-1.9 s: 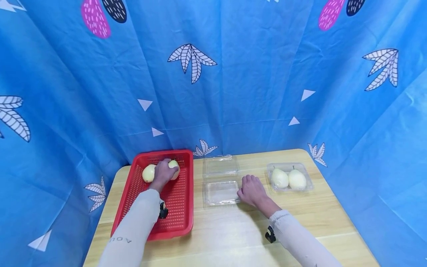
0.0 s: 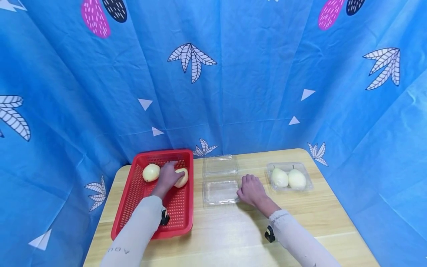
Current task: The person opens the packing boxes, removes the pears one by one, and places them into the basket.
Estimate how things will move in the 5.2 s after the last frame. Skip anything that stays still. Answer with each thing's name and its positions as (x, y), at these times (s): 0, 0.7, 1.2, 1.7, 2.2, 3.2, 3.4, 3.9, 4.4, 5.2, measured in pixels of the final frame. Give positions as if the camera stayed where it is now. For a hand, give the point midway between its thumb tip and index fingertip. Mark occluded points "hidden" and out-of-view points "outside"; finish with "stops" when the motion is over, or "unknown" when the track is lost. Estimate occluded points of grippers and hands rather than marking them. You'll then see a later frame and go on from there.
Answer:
left hand: (177, 167) (184, 164) (194, 169) (204, 177) (204, 188) (201, 193) (200, 192) (199, 190) (202, 185) (233, 180)
right hand: (240, 187) (240, 187) (240, 187) (241, 187) (241, 188) (240, 188) (239, 188) (237, 186) (238, 185) (260, 177)

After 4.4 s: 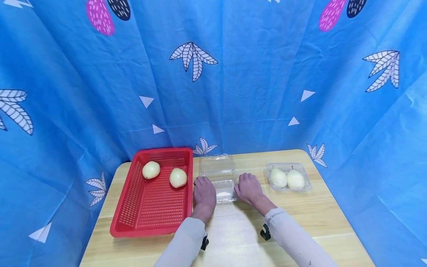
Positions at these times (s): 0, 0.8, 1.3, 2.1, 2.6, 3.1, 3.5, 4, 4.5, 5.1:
clear plastic box with two pears: (288, 178) (288, 178) (288, 178) (288, 178) (288, 177) (287, 177) (286, 180) (283, 184) (280, 190) (277, 196)
left hand: (201, 183) (232, 179) (251, 177) (265, 179) (264, 180) (264, 181) (262, 184) (260, 186) (256, 193) (253, 202)
right hand: (237, 184) (259, 176) (282, 173) (311, 174) (307, 179) (305, 178) (306, 183) (305, 188) (302, 194) (299, 200)

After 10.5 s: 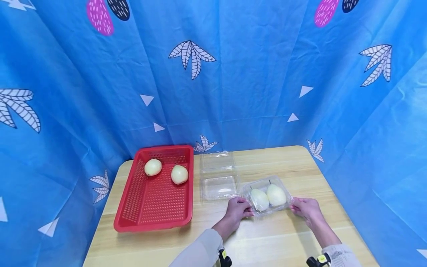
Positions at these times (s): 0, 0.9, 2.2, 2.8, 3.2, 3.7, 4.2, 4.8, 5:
right hand: (290, 203) (283, 202) (269, 204) (269, 204) (268, 205) stops

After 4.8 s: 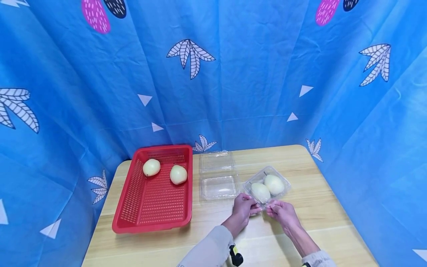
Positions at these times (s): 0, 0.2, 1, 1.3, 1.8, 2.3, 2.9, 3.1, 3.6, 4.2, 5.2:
left hand: (252, 201) (253, 201) (253, 200) (253, 200) (253, 200) (253, 200) (253, 200) (254, 200) (254, 201) (255, 199) (264, 200)
right hand: (268, 207) (268, 207) (268, 206) (270, 205) (275, 203) (283, 198) (281, 194) (281, 195) (280, 197) (275, 199) (270, 201)

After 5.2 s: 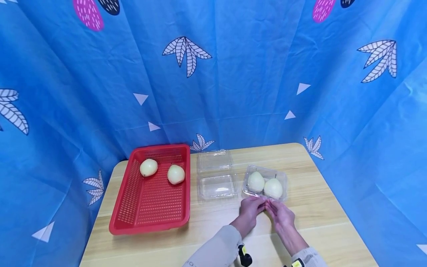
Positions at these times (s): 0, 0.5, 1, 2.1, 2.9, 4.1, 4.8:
right hand: (269, 200) (268, 201) (270, 202) (283, 201) (286, 196) (281, 199) (281, 197)

